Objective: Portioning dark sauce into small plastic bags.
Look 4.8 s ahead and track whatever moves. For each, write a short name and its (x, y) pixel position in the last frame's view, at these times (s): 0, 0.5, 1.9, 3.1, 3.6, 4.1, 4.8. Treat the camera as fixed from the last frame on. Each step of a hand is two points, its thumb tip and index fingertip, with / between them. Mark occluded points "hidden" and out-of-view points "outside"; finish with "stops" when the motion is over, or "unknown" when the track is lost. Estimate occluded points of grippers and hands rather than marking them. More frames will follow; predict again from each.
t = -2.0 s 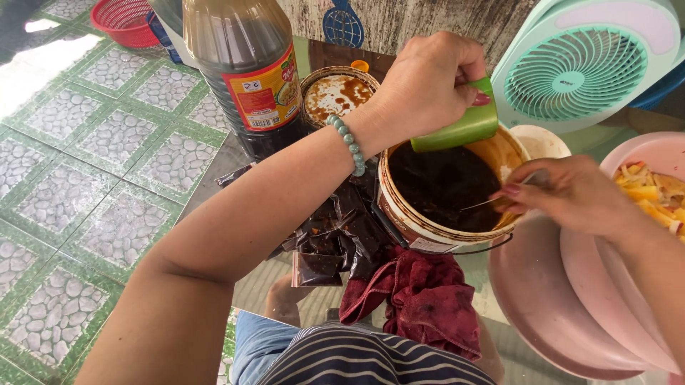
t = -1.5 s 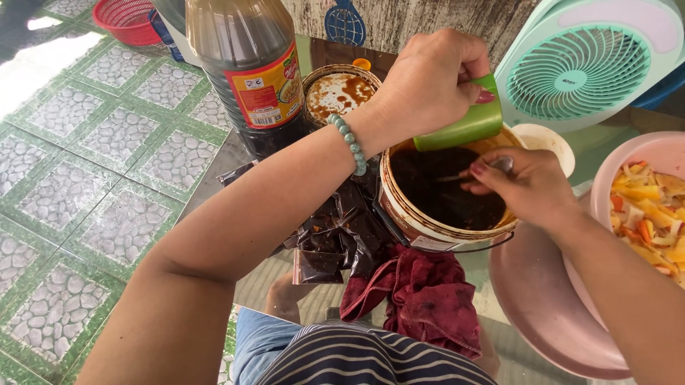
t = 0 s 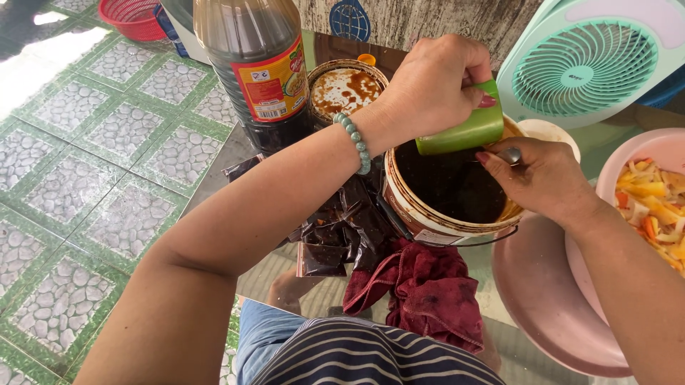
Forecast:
green plastic cup: (463, 126) (464, 124) (471, 128) (462, 120) (462, 117) (460, 121) (449, 119)
metal spoon: (503, 158) (490, 186) (511, 183) (497, 161) (506, 183) (502, 196) (509, 160)
left hand: (486, 99)/(478, 81) (482, 94)/(478, 80) (489, 101)/(486, 87) (482, 89)/(474, 81) (480, 88)/(473, 78) (476, 91)/(471, 83) (468, 90)/(458, 79)
right hand: (485, 163)/(491, 156) (488, 184)/(476, 179) (512, 171)/(499, 172) (490, 168)/(491, 161) (509, 183)/(498, 177) (496, 193)/(492, 189) (498, 157)/(498, 155)

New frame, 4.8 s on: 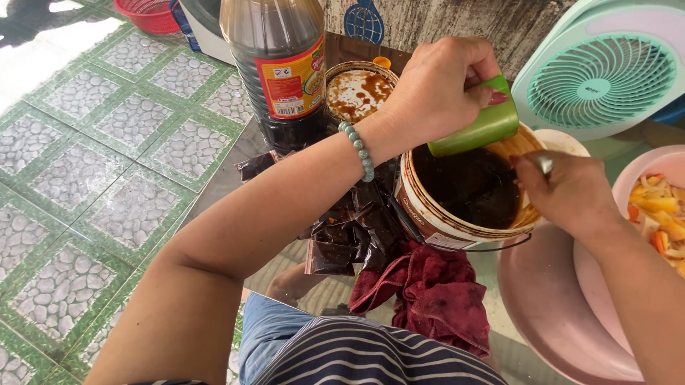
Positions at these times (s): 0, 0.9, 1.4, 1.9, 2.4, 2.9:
green plastic cup: (477, 124) (488, 124) (497, 112) (492, 109) (499, 130) (485, 162)
metal spoon: (532, 169) (563, 162) (536, 177) (586, 168) stops
left hand: (499, 95)/(489, 84) (506, 95)/(496, 85) (502, 82)/(495, 74) (503, 84)/(491, 75) (504, 113)/(496, 101) (491, 149)/(486, 136)
right hand: (520, 165)/(520, 163) (571, 151)/(565, 148) (559, 179)/(526, 159) (521, 192)/(474, 178) (617, 271)/(568, 225) (491, 321)/(475, 282)

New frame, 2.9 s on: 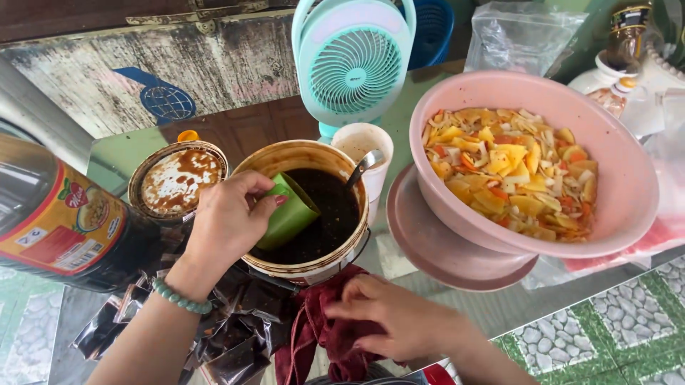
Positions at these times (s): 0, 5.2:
right hand: (361, 346)/(331, 322) outside

